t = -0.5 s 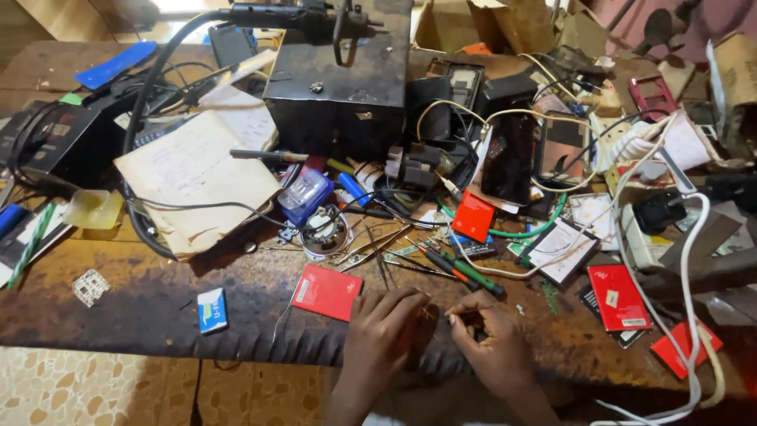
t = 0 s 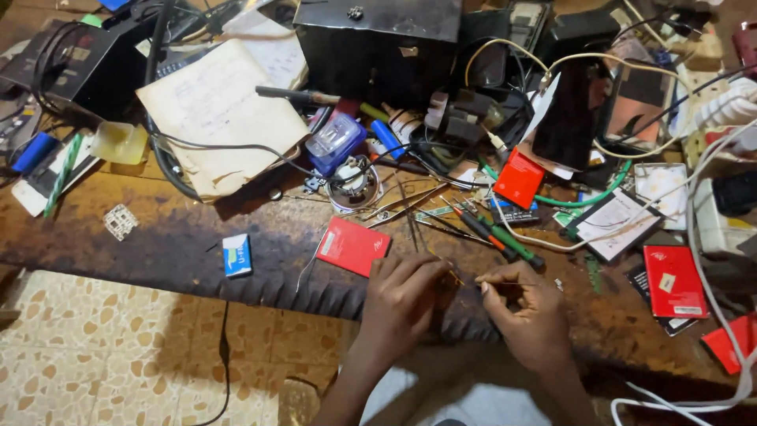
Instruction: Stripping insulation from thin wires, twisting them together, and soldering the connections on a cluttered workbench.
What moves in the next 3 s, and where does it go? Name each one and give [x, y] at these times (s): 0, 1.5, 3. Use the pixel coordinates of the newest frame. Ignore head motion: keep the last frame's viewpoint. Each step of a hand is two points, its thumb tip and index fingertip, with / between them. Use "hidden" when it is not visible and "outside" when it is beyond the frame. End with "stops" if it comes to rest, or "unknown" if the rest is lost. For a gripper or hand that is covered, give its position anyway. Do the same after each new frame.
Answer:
thin dark wire with small black component: [504, 288] [487, 294] [489, 295]
left hand: [431, 292]/[450, 268] [452, 271]/[446, 270] [452, 272]/[446, 271]
right hand: [487, 286]/[488, 283] [475, 292]/[473, 285] [473, 291]/[475, 286]

